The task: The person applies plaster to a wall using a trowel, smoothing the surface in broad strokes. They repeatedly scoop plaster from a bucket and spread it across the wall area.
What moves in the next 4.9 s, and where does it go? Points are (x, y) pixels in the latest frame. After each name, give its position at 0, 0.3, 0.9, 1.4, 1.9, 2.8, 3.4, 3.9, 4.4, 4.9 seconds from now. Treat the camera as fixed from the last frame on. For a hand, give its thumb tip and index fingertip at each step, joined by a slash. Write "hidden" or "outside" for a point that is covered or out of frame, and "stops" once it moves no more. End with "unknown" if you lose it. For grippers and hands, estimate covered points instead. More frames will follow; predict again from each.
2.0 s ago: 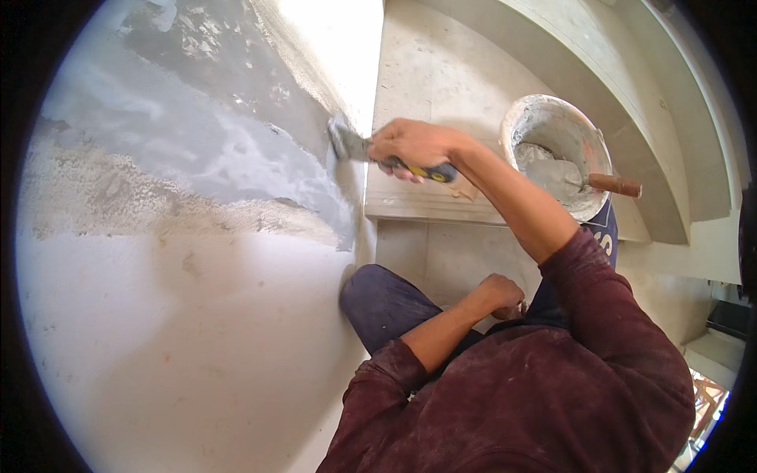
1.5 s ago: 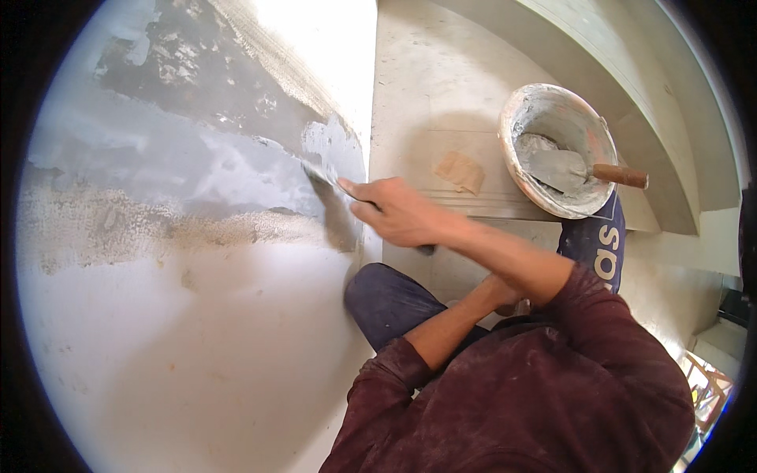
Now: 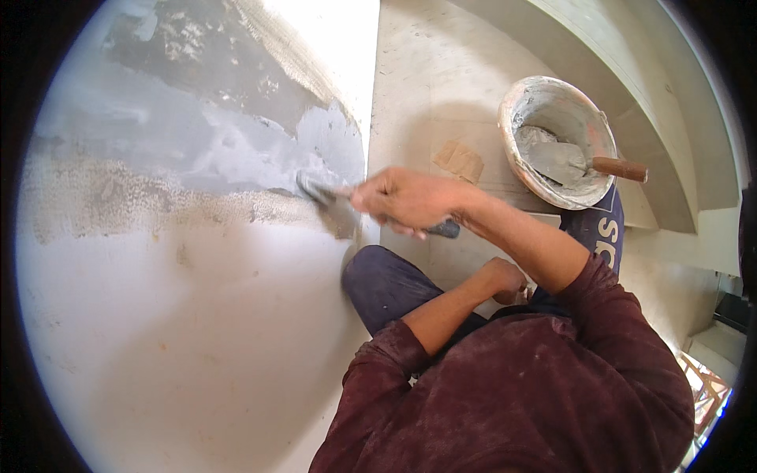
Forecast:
putty knife with black and yellow handle: (371, 207) (368, 129) (395, 117) (387, 177) (369, 133) (375, 113) (370, 216) (376, 209) (380, 117) (397, 182)
left hand: (503, 296)/(524, 282) (512, 284)/(527, 266) (501, 298)/(511, 292) (500, 296)/(510, 289) (507, 298)/(517, 290) (499, 300)/(513, 290) (494, 294)/(510, 282) (444, 334)/(446, 319) (266, 469)/outside (263, 461)/outside
right hand: (353, 202)/(380, 221) (357, 119)/(356, 143) (378, 106)/(378, 121) (376, 171)/(385, 192) (342, 119)/(365, 143) (355, 102)/(351, 104) (349, 200)/(335, 191) (364, 202)/(355, 201) (362, 115)/(364, 128) (386, 184)/(373, 183)

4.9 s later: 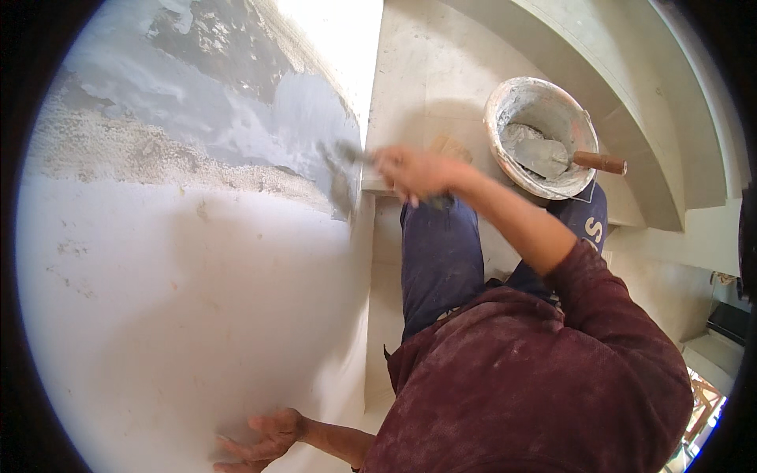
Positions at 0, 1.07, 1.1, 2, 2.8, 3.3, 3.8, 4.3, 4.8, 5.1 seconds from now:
putty knife with black and yellow handle: (388, 170) (385, 176) (384, 190) (403, 153) (374, 103) (432, 181) (391, 175) (377, 148) (347, 210) (353, 166)
left hand: (250, 424)/(218, 438) (251, 404)/(210, 433) (249, 406)/(209, 434) (252, 405)/(208, 441) (469, 386)/(426, 361) (464, 384)/(452, 367) (459, 383)/(448, 368) (445, 373)/(436, 361) stops
right hand: (378, 171)/(366, 171) (381, 179)/(370, 177) (381, 191)/(369, 188) (389, 155)/(394, 159) (350, 103)/(362, 119) (442, 189)/(446, 197) (400, 179)/(400, 184) (389, 156)/(374, 136) (337, 219)/(325, 177) (345, 160)/(333, 150)

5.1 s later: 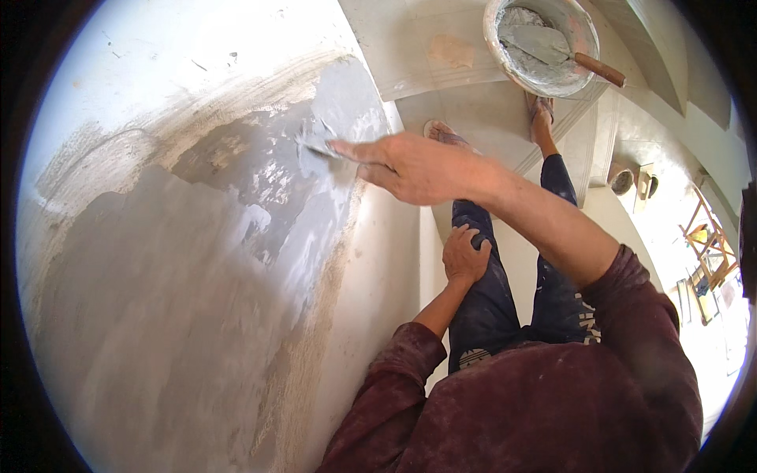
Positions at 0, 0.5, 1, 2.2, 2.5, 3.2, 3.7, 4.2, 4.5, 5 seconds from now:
putty knife with black and yellow handle: (374, 166) (353, 155) (354, 138) (381, 220) (354, 223) (403, 241) (384, 224) (354, 128) (386, 190) (379, 131)
right hand: (368, 172)/(343, 148) (345, 156)/(326, 128) (339, 146)/(326, 136) (370, 231)/(334, 203) (348, 231)/(326, 199) (381, 252)/(371, 238) (357, 238)/(346, 225) (328, 138)/(342, 142) (386, 198)/(374, 193) (364, 134)/(349, 125)

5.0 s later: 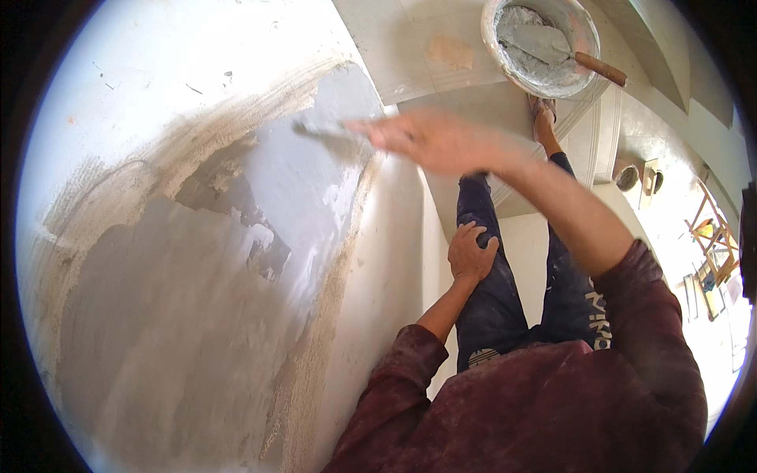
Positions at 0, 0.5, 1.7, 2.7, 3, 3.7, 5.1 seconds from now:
putty knife with black and yellow handle: (381, 140) (396, 220) (408, 179) (390, 70) (377, 88) (452, 86) (375, 158)
left hand: (492, 241)/(482, 230) (494, 239)/(481, 232) (494, 240)/(483, 230) (502, 236)/(490, 228) (510, 232)/(496, 222) (540, 256)/(515, 234) (506, 241)/(493, 228)
right hand: (366, 143)/(351, 133) (386, 221)/(363, 206) (417, 192)/(404, 180) (383, 78)/(388, 73) (379, 101)/(390, 93) (457, 98)/(462, 99) (365, 181)/(392, 171)

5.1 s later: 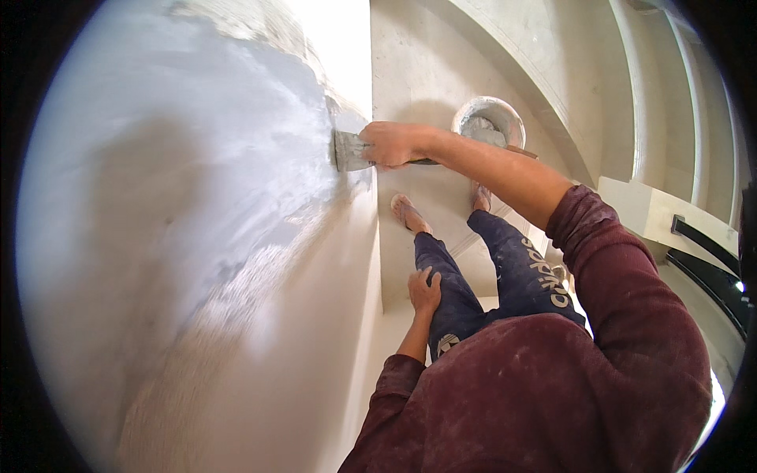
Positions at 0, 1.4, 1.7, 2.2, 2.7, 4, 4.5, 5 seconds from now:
putty knife with black and yellow handle: (381, 150) (372, 203) (355, 161) (360, 153) (348, 156) (361, 137) (364, 129) (356, 142)
left hand: (438, 276)/(429, 268) outside outside outside outside outside outside outside
right hand: (372, 159)/(386, 161) (372, 212)/(340, 192) (340, 163)/(340, 131) (352, 160)/(336, 134) (339, 156)/(333, 127) (356, 141)/(340, 110) (361, 131)/(339, 108) (351, 142)/(347, 111)

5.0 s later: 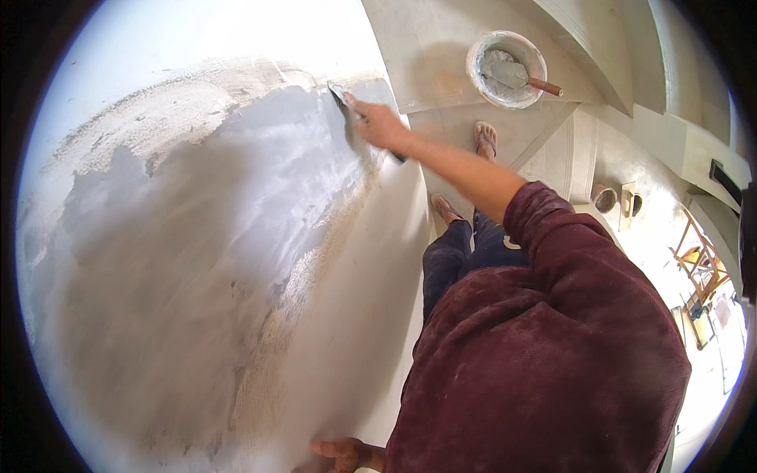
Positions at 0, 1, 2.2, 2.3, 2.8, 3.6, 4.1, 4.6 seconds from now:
putty knife with black and yellow handle: (364, 121) (378, 95) (375, 132) (371, 173) (384, 130) (379, 232) (391, 222) (420, 253)
left hand: (313, 443)/outside (318, 443)/outside (316, 450)/outside (320, 450)/outside (324, 450)/outside (338, 463)/outside (354, 462)/outside (441, 328)/(451, 307)
right hand: (360, 122)/(347, 94) (366, 103)/(378, 106) (373, 141)/(371, 135) (383, 174)/(378, 166) (393, 137)/(399, 138) (365, 237)/(345, 199) (381, 238)/(360, 211) (409, 255)/(400, 260)

